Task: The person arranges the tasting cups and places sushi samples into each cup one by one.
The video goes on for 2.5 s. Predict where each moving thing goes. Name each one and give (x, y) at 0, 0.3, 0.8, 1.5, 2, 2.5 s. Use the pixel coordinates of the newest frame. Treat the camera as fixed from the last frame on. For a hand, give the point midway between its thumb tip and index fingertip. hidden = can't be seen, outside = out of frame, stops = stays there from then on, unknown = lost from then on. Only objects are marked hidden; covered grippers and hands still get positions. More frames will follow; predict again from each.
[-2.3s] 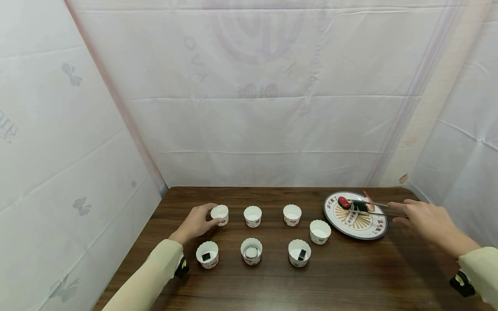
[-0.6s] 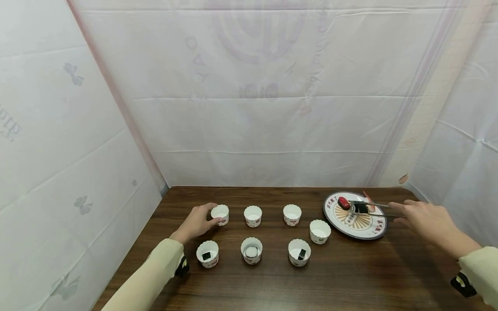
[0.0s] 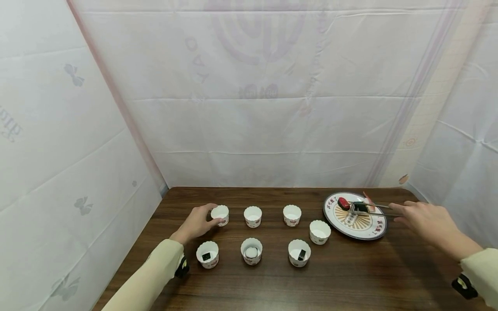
metal tongs: (379, 210) (380, 209) (371, 206) (350, 202) (320, 197) (289, 196)
small white sushi roll: (354, 208) (354, 206) (344, 202) (322, 198) (294, 194) (263, 194)
right hand: (387, 214) (390, 213) (379, 210) (355, 206) (326, 202) (294, 199)

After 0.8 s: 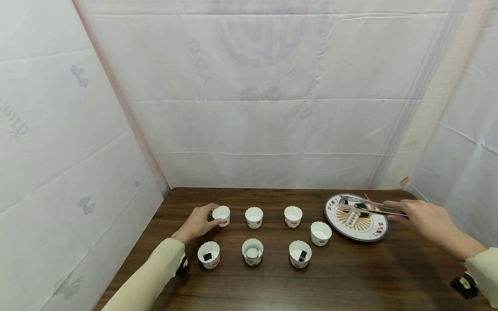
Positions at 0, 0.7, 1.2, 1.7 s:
metal tongs: (372, 207) (351, 203) (321, 198) (290, 197)
small white sushi roll: (345, 203) (323, 199) (295, 195) (265, 195)
right hand: (380, 211) (356, 207) (327, 203) (295, 200)

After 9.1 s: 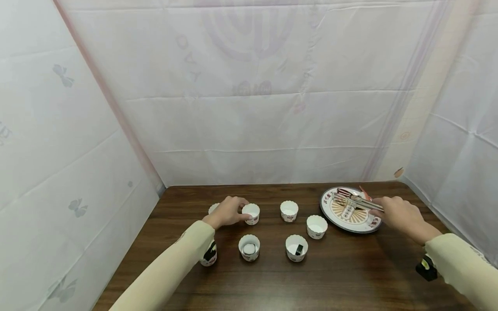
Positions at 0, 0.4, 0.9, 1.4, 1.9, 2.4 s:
metal tongs: (362, 202) (362, 202) (363, 202) (363, 196) (358, 190) (347, 188)
red-topped sushi: (342, 196) (341, 197) (342, 196) (340, 190) (334, 184) (322, 182)
right hand: (366, 208) (366, 208) (366, 207) (365, 200) (360, 194) (349, 192)

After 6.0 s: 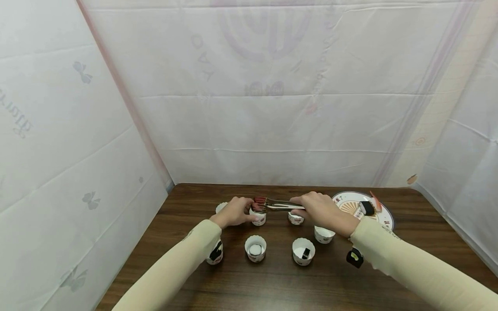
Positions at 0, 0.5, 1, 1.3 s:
red-topped sushi: (260, 203) (258, 216) stops

